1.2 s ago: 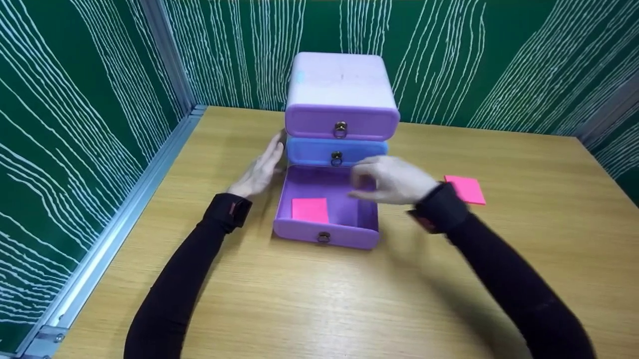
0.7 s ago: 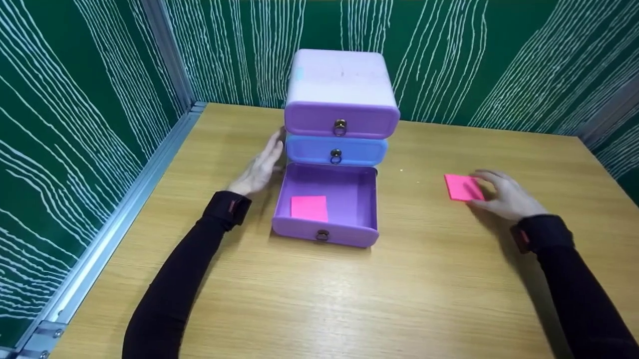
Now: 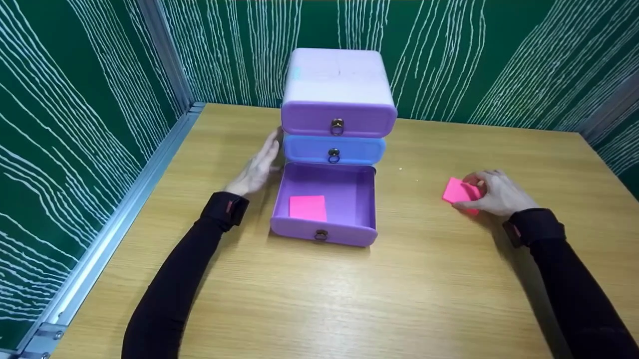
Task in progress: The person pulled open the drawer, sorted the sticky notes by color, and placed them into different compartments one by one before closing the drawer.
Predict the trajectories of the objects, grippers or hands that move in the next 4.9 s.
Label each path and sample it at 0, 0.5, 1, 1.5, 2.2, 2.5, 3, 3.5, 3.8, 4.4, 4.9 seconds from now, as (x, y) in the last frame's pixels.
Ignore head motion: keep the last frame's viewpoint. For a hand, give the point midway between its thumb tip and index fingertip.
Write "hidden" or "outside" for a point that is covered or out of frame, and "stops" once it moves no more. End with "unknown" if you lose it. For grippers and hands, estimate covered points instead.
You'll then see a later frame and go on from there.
pink sticky note pad: (461, 194) (451, 189) (408, 179) (348, 187) (342, 194) (342, 205) (346, 173) stops
purple drawer with ring pull: (324, 206) (324, 206) (324, 206) (324, 206) (324, 206) (324, 206) (324, 206) (324, 206) (325, 205) (329, 191) (329, 187)
right hand: (472, 193) (465, 187) (424, 179) (366, 188) (360, 199) (360, 201) (350, 216) (329, 253) (332, 246) (341, 220) (345, 214)

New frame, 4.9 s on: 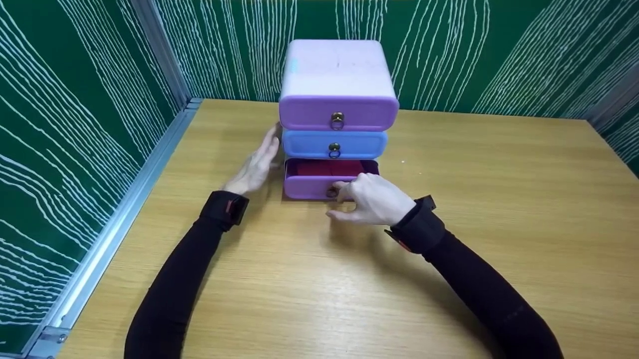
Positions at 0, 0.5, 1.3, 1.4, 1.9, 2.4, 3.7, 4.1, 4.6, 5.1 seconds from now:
right hand: (348, 210) (353, 211) (353, 216) (352, 215) (352, 215) (350, 215) (348, 196) (349, 193) (349, 185) (359, 188)

